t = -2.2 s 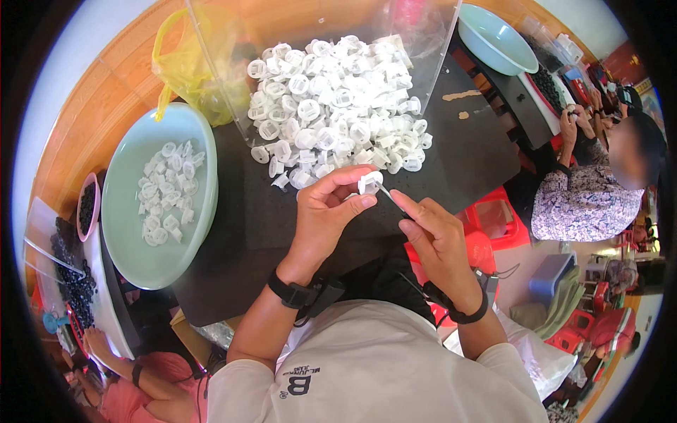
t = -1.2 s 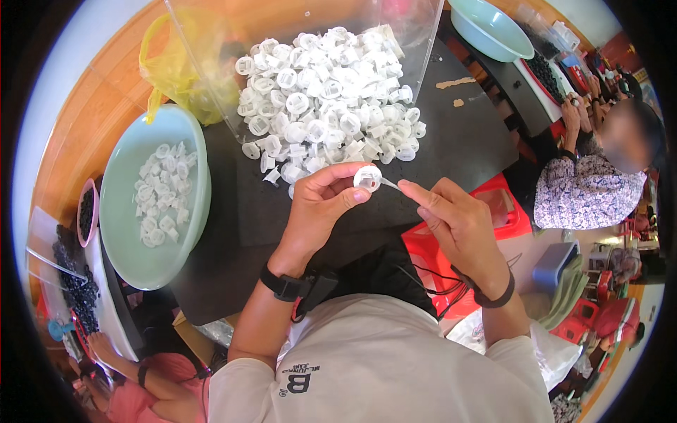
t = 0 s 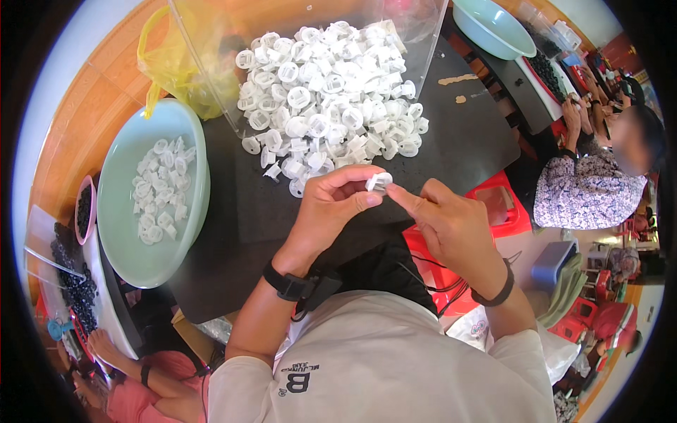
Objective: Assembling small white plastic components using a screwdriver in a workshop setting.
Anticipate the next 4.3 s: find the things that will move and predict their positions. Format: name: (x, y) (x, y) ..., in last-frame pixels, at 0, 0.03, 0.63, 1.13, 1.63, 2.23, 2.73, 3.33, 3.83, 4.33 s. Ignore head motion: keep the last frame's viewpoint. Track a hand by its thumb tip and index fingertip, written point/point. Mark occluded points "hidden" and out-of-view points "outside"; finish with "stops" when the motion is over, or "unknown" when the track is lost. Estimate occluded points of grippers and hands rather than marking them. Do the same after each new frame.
yellow-handled screwdriver: (406, 200) (406, 200) (397, 169) (409, 201) (398, 202) (396, 204) (415, 213) (405, 187) (398, 204) (394, 206)
small white plastic component: (379, 183) (377, 183) (376, 178) (363, 174) (363, 173) (367, 178) (365, 174) (372, 175) (368, 172) (371, 177)
left hand: (374, 197)/(375, 170) (375, 198)/(377, 171) (373, 190)/(378, 165) (361, 181)/(363, 156) (361, 184)/(362, 161) (365, 190)/(367, 170) (363, 182)/(364, 161) (370, 190)/(368, 161) (366, 188)/(366, 158) (367, 191)/(369, 162)
right hand: (422, 213)/(402, 189) (421, 214)/(401, 189) (382, 189)/(379, 157) (410, 215)/(403, 182) (402, 226)/(391, 187) (401, 227)/(391, 191) (403, 227)/(405, 182) (400, 201)/(398, 162) (402, 224)/(393, 190) (396, 227)/(388, 189)

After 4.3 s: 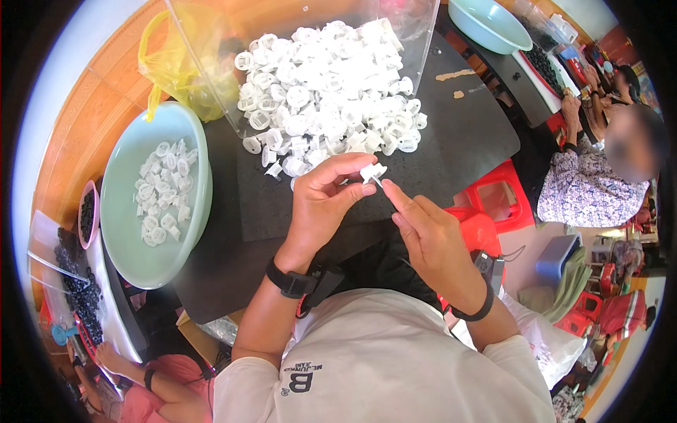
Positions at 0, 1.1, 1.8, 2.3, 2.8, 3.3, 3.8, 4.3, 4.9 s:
right hand: (399, 222)/(389, 184) (415, 223)/(399, 190) (415, 224)/(400, 191) (417, 221)/(404, 191) (415, 220)/(396, 189) (412, 221)/(404, 184) (404, 222)/(395, 186) stops

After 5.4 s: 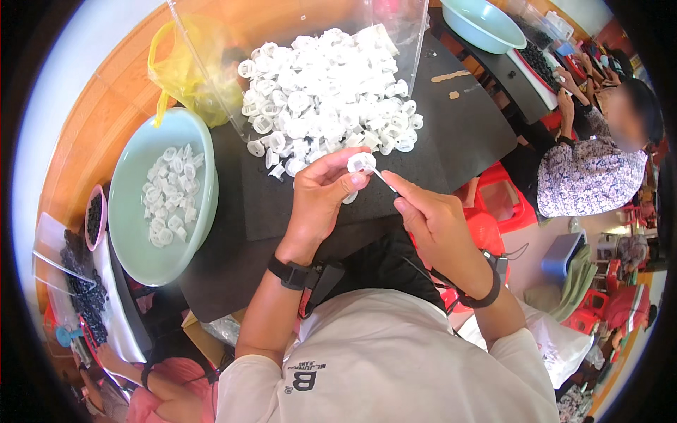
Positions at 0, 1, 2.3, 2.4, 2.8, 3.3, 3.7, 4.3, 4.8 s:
yellow-handled screwdriver: (399, 195) (414, 157) (403, 203) (398, 203) (357, 193) (382, 213) (407, 171) (392, 176) (398, 173)
small white plastic component: (362, 164) (382, 176) (379, 180) (367, 174) hidden hidden hidden hidden hidden
small white plastic component: (349, 197) hidden hidden hidden (346, 193) (379, 190) (380, 185) (372, 196) (378, 193)
left hand: (360, 176)/(358, 149) (377, 184)/(384, 161) (371, 194)/(377, 166) (356, 188)/(358, 160) (146, 192)/(130, 166) (366, 200)/(375, 180) (373, 191)/(378, 168) (365, 182)/(374, 164) (372, 199)/(380, 174)
right hand: (398, 207)/(390, 177) (393, 185)/(399, 132) (418, 217)/(401, 190) (411, 218)/(395, 189) (356, 203)/(349, 174) (394, 208)/(379, 191) (394, 190)/(392, 167) (380, 192)/(382, 183) (384, 186)/(392, 180)

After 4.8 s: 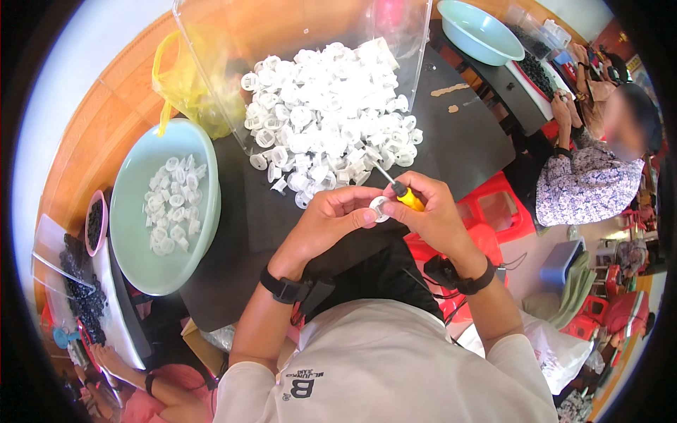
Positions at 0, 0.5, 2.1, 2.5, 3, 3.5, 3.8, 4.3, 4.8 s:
yellow-handled screwdriver: (399, 188) (399, 183) (403, 209) (402, 209) (404, 210) (415, 210) (393, 188) (409, 211) (407, 211)
small white plastic component: (379, 208) (376, 200) (366, 188) (366, 188) (366, 189) (370, 196) (376, 201) (368, 191) (371, 194)
left hand: (373, 214)/(381, 189) (370, 207)/(378, 190) (364, 199)/(367, 175) (364, 199)/(367, 176) (365, 200)/(368, 178) (368, 207)/(373, 187) (371, 210)/(378, 188) (367, 204)/(370, 178) (368, 209)/(372, 183)
right hand: (385, 202)/(393, 195) (384, 200)/(387, 194) (404, 220)/(393, 194) (404, 219)/(392, 194) (404, 219)/(391, 195) (415, 221)/(399, 193) (387, 209)/(377, 168) (412, 225)/(397, 195) (414, 224)/(397, 198)

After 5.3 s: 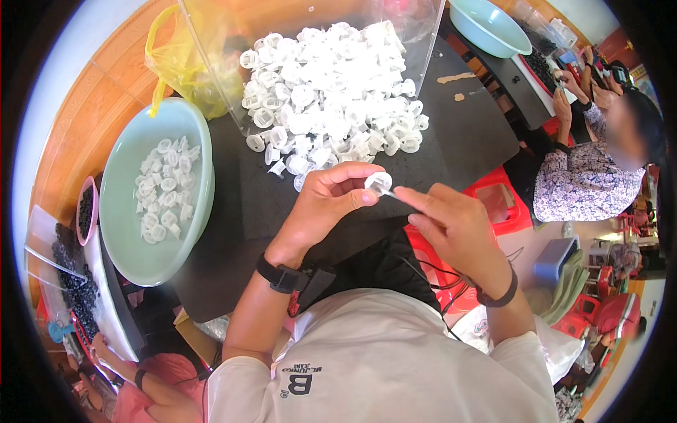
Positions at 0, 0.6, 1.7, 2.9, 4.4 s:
yellow-handled screwdriver: (413, 203) (393, 183) (406, 205) (403, 208) (399, 207)
left hand: (375, 196)/(380, 173) (366, 178)/(376, 162) (368, 193)/(371, 164) (373, 199)/(376, 172) (370, 194)/(374, 173)
right hand: (419, 218)/(404, 186) (382, 196)/(379, 163) (413, 221)/(397, 191) (411, 223)/(395, 192) (404, 216)/(387, 186)

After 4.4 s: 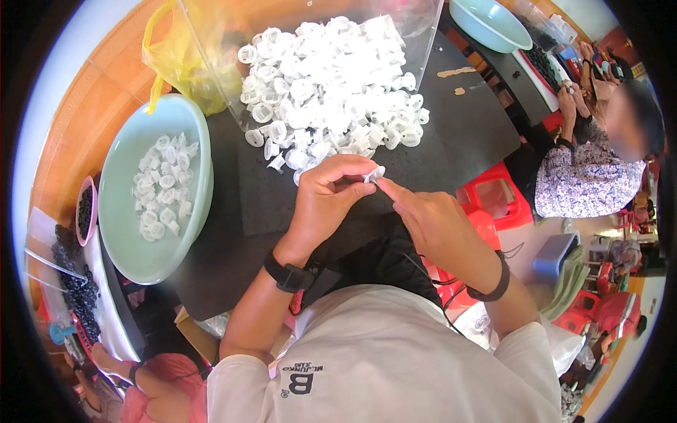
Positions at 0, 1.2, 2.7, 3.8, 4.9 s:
left hand: (370, 190)/(374, 168) (366, 180)/(369, 159) (362, 176)/(363, 154) (361, 176)/(365, 157) (363, 182)/(372, 166)

